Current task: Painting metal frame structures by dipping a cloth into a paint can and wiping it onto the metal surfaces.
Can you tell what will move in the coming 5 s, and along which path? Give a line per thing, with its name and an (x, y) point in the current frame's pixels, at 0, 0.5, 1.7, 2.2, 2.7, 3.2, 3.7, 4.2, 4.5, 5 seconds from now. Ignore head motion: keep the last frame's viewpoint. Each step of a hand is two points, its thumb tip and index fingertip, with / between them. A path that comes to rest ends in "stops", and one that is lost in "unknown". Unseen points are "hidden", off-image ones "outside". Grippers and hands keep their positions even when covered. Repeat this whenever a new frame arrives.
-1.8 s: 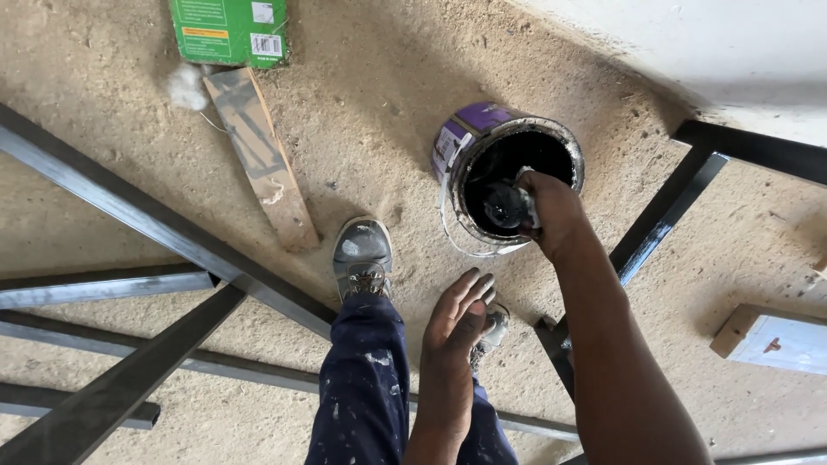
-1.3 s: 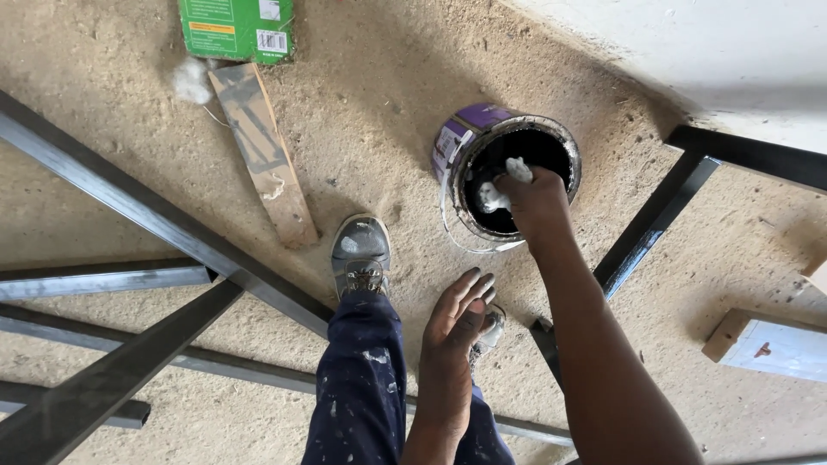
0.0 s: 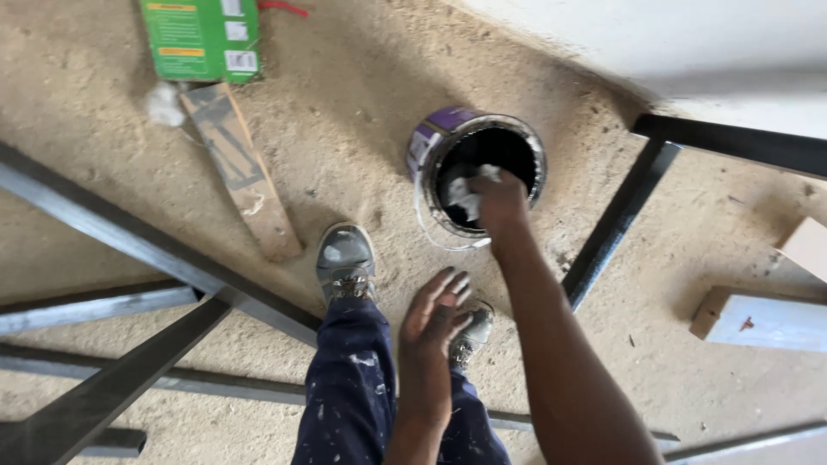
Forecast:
paint-soaked cloth wad: (465, 191) (475, 196) (676, 119) outside outside hidden hidden hidden hidden hidden
left hand: (451, 295)/(456, 268) (432, 282)/(438, 267) (703, 119)/(667, 91) outside unknown
right hand: (471, 180)/(480, 177) (481, 184)/(479, 193) (655, 127)/(661, 129) outside unknown

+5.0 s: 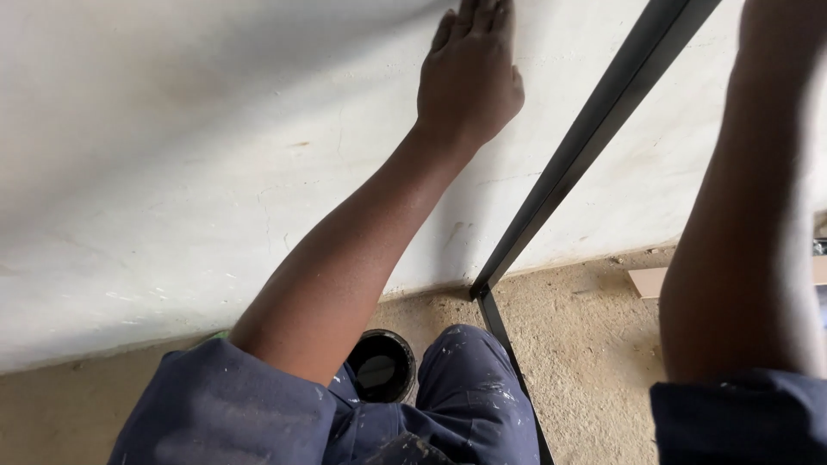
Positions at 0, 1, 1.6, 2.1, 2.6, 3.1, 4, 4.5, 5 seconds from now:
paint-soaked cloth wad: (594, 135) (540, 121) (570, 109) (618, 68) (731, 52) (701, 51) (649, 97) (480, 212) (376, 325)
left hand: (507, 66)/outside (557, 137)/(538, 155) (551, 83)/(565, 99) (610, 92)/(598, 67) (685, 124)/(701, 83) (597, 66)/(609, 46) (557, 102)/(567, 93) (375, 208)/(378, 201) (340, 291)/(340, 300)
right hand: (706, 34)/(712, 40) (533, 151)/(559, 139) (619, 185)/(616, 170) (649, 164)/(642, 152) (727, 65)/(716, 56) (732, 46)/(721, 44) (654, 110)/(629, 108) (484, 199)/(464, 212) (372, 317)/(377, 310)

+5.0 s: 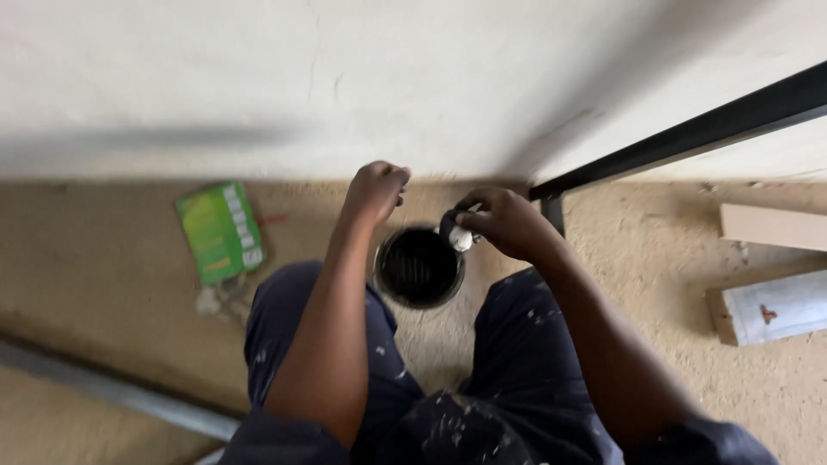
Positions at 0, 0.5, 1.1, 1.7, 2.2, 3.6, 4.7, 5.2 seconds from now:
paint-soaked cloth wad: (456, 230) (399, 254) (406, 262) (406, 279) (404, 263) hidden (411, 280) (407, 287)
left hand: (408, 169)/(405, 182) (396, 156)/(392, 169) (391, 155)/(391, 171) (389, 156)/(387, 170) (400, 158)/(395, 171) (403, 159)/(399, 172) stops
right hand: (456, 220)/(457, 207) (404, 259)/(407, 260) (407, 253)/(410, 259) (404, 266)/(404, 271) (406, 251)/(410, 254) (410, 261)/(417, 264) (405, 266)/(409, 271) (392, 274)/(402, 276)

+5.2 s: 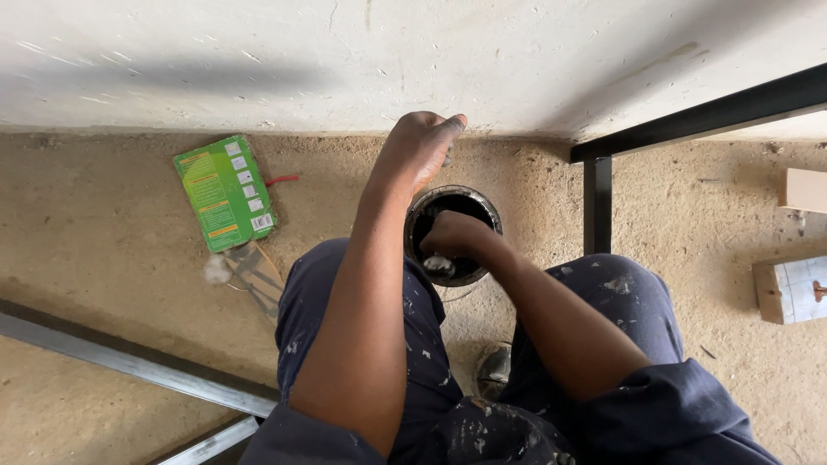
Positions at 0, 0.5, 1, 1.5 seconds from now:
paint-soaked cloth wad: (439, 265) (451, 261) (501, 215) (506, 207)
purple can of black paint: (452, 236) (452, 236) (458, 235) (469, 221)
left hand: (458, 118)/(446, 134) (451, 133)/(441, 155) (460, 191)/(426, 197) (476, 155)/(447, 194)
right hand: (423, 250)/(433, 251) (442, 245)/(437, 250) (511, 202)/(505, 208) (515, 197)/(512, 199)

